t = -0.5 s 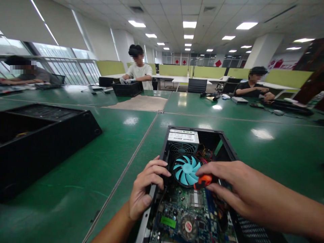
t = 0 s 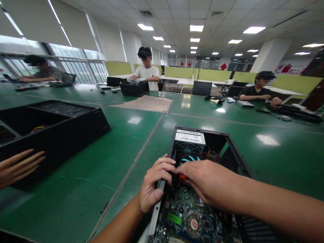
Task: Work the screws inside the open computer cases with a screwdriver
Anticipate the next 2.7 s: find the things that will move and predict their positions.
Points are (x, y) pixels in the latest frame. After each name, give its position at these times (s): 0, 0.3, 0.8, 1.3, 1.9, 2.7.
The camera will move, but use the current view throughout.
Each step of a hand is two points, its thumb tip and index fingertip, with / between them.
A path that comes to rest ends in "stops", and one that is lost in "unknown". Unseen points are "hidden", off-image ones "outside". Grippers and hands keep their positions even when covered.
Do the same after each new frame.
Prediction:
open black computer case with turquoise fan: (202, 192) (202, 192) (202, 180) (202, 170) (196, 127) (196, 127)
orange and black screwdriver: (183, 178) (184, 180) (201, 205) (218, 232) (197, 168) (197, 170)
right hand: (188, 181)/(178, 180) (185, 186)/(186, 182) unknown

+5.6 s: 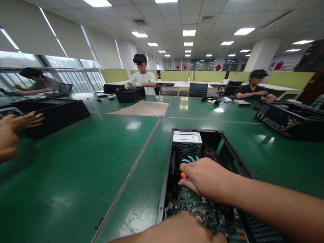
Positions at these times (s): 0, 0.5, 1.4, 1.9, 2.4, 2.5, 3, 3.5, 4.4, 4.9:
open black computer case with turquoise fan: (205, 190) (205, 190) (205, 190) (205, 190) (205, 190) (205, 190) (193, 126) (210, 169) (211, 178) (211, 178)
orange and black screwdriver: (183, 175) (193, 179) (206, 184) (207, 182) (207, 182) (207, 182) (211, 182) outside (214, 166) (209, 166)

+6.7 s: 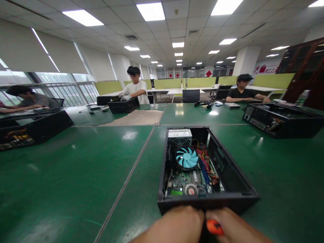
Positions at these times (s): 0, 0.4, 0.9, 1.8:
open black computer case with turquoise fan: (197, 170) (186, 133) stops
small black handheld device: hidden (177, 170) (181, 174) (184, 172)
left hand: (201, 222)/(199, 213) (182, 171)/(183, 164) (187, 176)/(186, 174) (189, 172)/(187, 169)

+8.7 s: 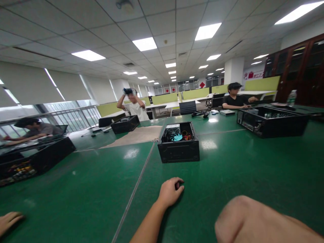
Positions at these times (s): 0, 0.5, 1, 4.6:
open black computer case with turquoise fan: (178, 143) (178, 143) (179, 142) (207, 187)
orange and black screwdriver: hidden hidden (199, 236) (182, 209)
left hand: (184, 186)/(182, 183) (184, 185)/(181, 182) (178, 143)/(175, 141) unknown

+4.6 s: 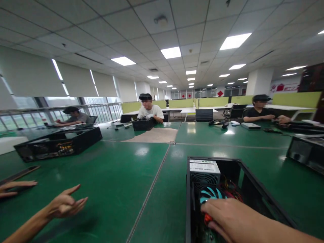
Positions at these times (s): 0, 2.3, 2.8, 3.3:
open black computer case with turquoise fan: (225, 202) (225, 202) (225, 202) (225, 184)
orange and black screwdriver: (208, 219) hidden hidden (232, 234)

